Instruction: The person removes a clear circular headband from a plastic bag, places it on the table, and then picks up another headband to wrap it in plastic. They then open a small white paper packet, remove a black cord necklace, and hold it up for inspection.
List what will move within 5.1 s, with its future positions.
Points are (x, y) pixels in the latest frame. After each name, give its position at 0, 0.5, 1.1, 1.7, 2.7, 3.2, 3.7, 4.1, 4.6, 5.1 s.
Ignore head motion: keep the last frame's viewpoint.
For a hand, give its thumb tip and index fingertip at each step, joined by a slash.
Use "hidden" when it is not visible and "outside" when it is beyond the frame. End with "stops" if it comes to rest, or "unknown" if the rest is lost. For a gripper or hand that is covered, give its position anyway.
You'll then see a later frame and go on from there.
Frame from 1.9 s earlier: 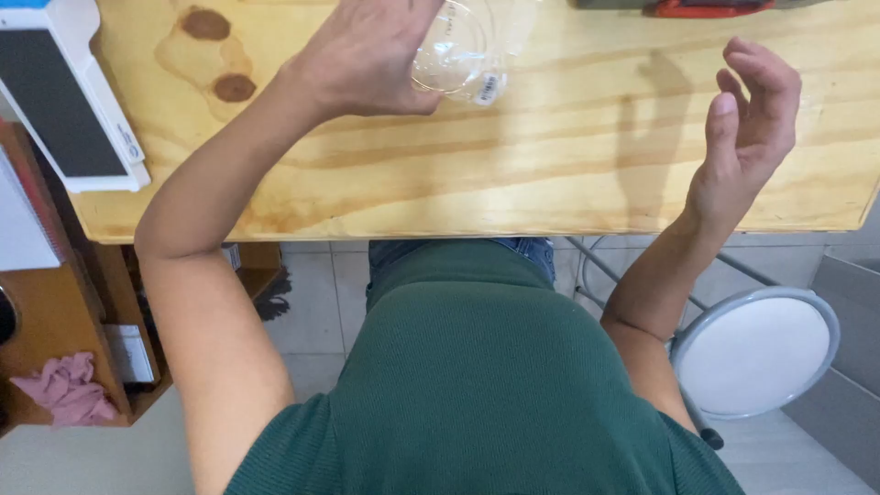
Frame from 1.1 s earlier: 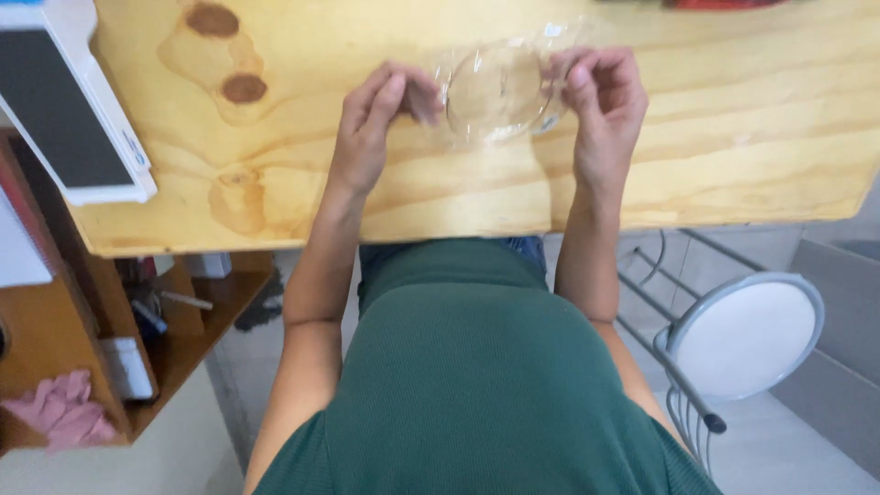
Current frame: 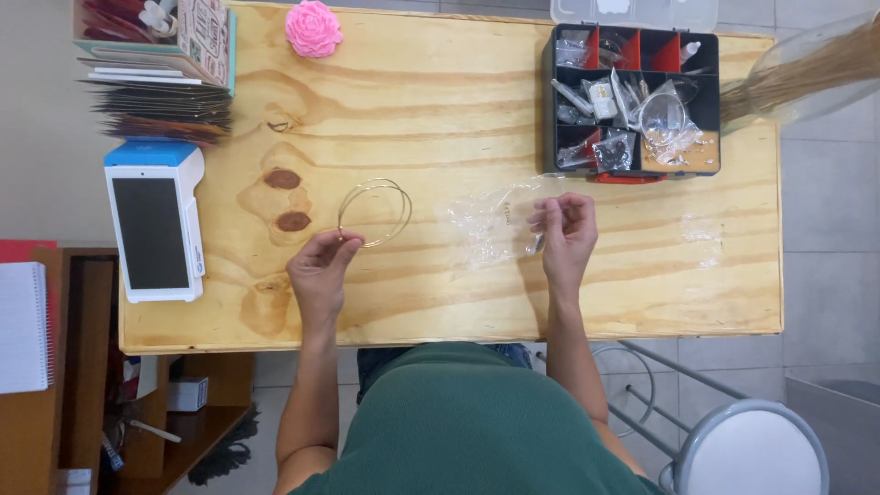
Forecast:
gold wire spiral band: (374, 213) (457, 238) (470, 269) (456, 303) (469, 243) (473, 241) (473, 242) (481, 239) (485, 231) (492, 244)
clear plastic bag: (498, 223) (483, 242) stops
left hand: (364, 242)/(352, 232) (440, 268)/(429, 259) (452, 298)/(435, 234) (456, 326)/(474, 286) (429, 230)/(446, 240) (432, 231)/(456, 239) (432, 231)/(458, 232) (442, 243)/(466, 213) (490, 274)/(491, 233) (477, 279)/(477, 228)
right hand: (551, 199)/(558, 200) (504, 263)/(509, 217) (500, 277)/(511, 258) (490, 292)/(492, 284) (500, 241)/(504, 235) (503, 237)/(510, 238) (509, 237)/(513, 235) (523, 229)/(518, 215) (482, 283)/(493, 192) (524, 260)/(508, 213)

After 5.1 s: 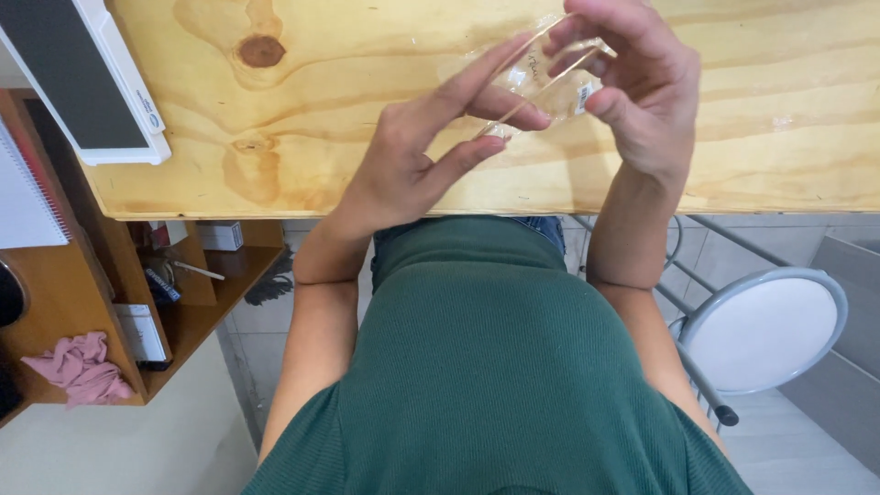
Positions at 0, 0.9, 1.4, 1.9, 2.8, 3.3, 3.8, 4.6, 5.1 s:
gold wire spiral band: (543, 76) (618, 186) (569, 16) outside outside outside outside outside outside
clear plastic bag: (529, 73) (491, 0) hidden hidden outside outside outside outside outside
left hand: (515, 138)/(523, 47) outside outside unknown
right hand: (590, 105)/(576, 16) (639, 141)/(646, 129) outside outside outside outside outside outside outside

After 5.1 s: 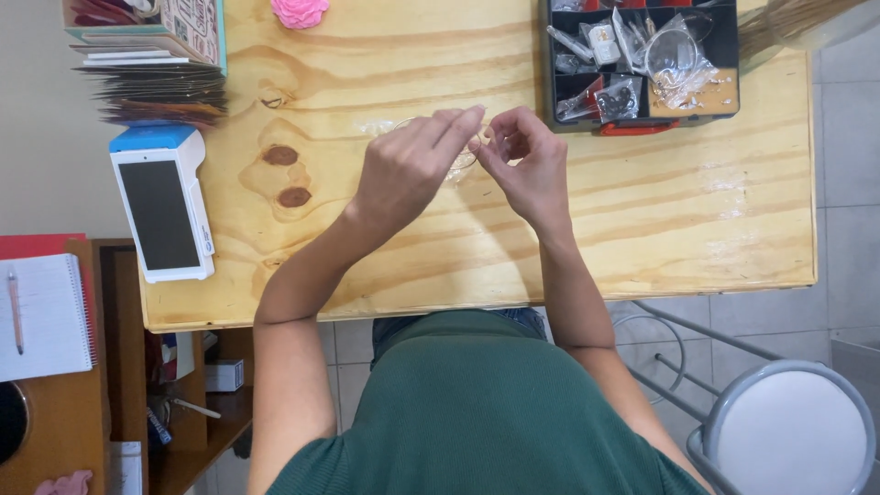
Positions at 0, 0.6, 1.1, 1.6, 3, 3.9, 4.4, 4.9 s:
gold wire spiral band: (465, 155) (485, 152) (477, 144) (493, 153) (486, 137) (462, 171) (463, 169) (489, 203)
clear plastic bag: (447, 144) (480, 157) (476, 150) (483, 158) (486, 137) (462, 167) (463, 166) (489, 195)
left hand: (466, 125)/(481, 113) (464, 128)/(443, 120) (478, 169)/(469, 129) (485, 178)/(481, 138) (467, 116)/(461, 123) (437, 108)/(437, 103) (425, 121)/(425, 119) (469, 189)/(449, 153)
right hand: (473, 141)/(491, 134) (526, 113)/(535, 119) (544, 111)/(574, 88) unknown

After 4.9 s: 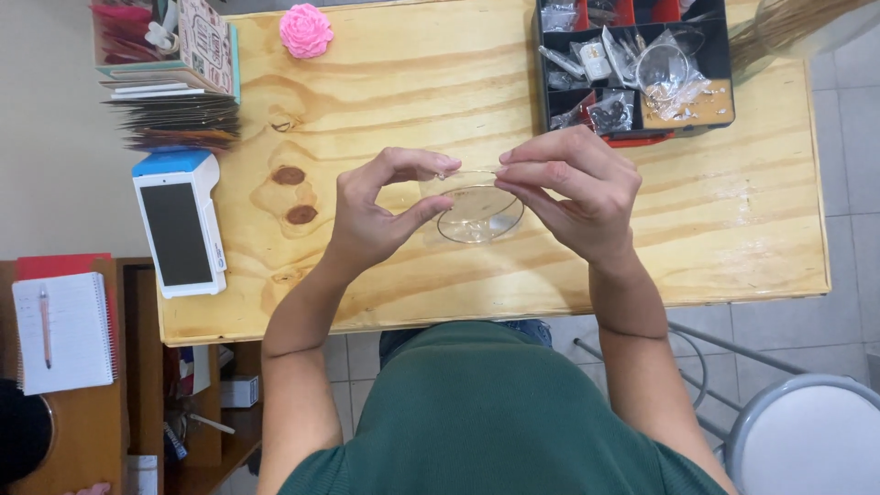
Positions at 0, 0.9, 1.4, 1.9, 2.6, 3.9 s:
gold wire spiral band: (478, 212) (473, 224) (463, 235) (469, 242) (466, 250) (471, 222)
clear plastic bag: (478, 205) (473, 215) (466, 225) (469, 227) (468, 245) (470, 217)
left hand: (459, 200)/(439, 165) (448, 223)/(436, 183) (467, 249)/(454, 206) (438, 237)/(423, 202) (420, 226)/(414, 222) (431, 231)/(427, 211)
right hand: (495, 177)/(498, 179) (512, 190)/(521, 177) (521, 198)/(525, 199) (510, 214)/(519, 211) (523, 221)/(529, 209) (519, 206)/(516, 205)

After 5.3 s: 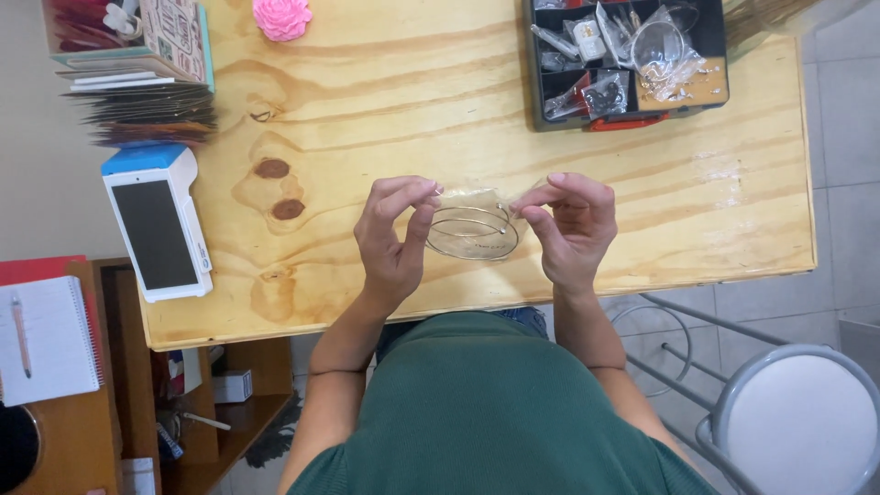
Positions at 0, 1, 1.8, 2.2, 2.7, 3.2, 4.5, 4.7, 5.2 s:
gold wire spiral band: (472, 231) (459, 214) (474, 195) (480, 205) (538, 382) (591, 382) (522, 271) (522, 277) (511, 281)
clear plastic bag: (473, 220) (457, 205) (480, 193) (479, 208) (536, 371) (584, 370) (523, 267) (522, 276) (511, 281)
left hand: (429, 203)/(434, 184) (428, 183)/(428, 168) (431, 190)/(428, 185) (426, 213)/(435, 209) (428, 406)/(440, 421) (472, 455)/(505, 447) (517, 255)/(516, 252) (518, 272)/(510, 267) (482, 264)/(472, 264)
right hand: (524, 208)/(553, 176) (516, 190)/(541, 133) (530, 187)/(546, 175) (528, 223)/(538, 222) (684, 448)/(638, 439) unknown

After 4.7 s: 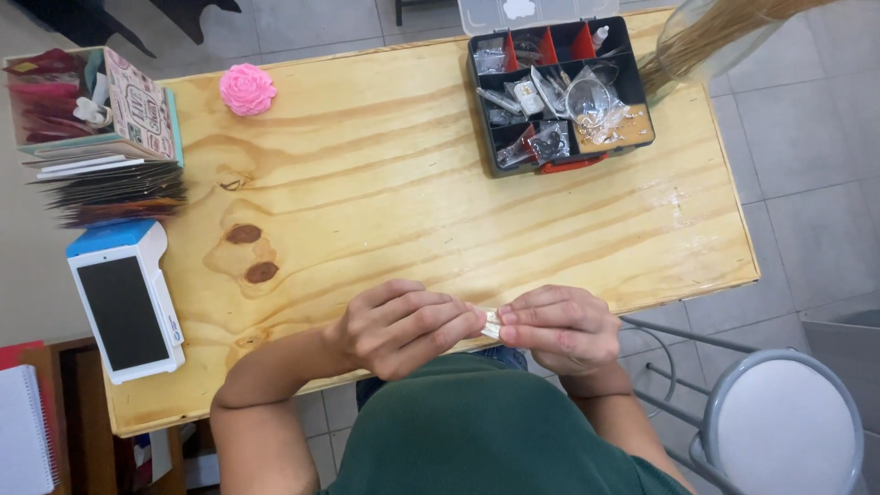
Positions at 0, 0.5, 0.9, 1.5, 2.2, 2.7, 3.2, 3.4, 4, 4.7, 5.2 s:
gold wire spiral band: (491, 325) (482, 328) (469, 309) (438, 236) (450, 284) (437, 298) (390, 344) (371, 353) (399, 340) (453, 386) outside
clear plastic bag: (491, 323) (482, 328) (468, 303) (441, 234) (450, 281) (437, 298) (391, 341) (372, 351) (396, 336) (452, 389) outside
left hand: (485, 322)/(478, 317) (452, 316)/(444, 316) (416, 282)/(431, 281) (423, 250)/(421, 252) (426, 303)/(438, 301) (400, 325)/(420, 321) (361, 325)/(363, 326) (339, 329)/(338, 328) (349, 313)/(351, 312) (451, 386)/(458, 364) (706, 493)/(705, 477)
right hand: (505, 328)/(501, 335) (527, 347)/(521, 360) (506, 274)/(509, 281) (477, 242)/(479, 224) (445, 289)/(440, 286) (455, 290)/(449, 283) (418, 312)/(429, 308) (412, 322)/(414, 320) (441, 312)/(441, 311) (456, 379)/(458, 370) outside

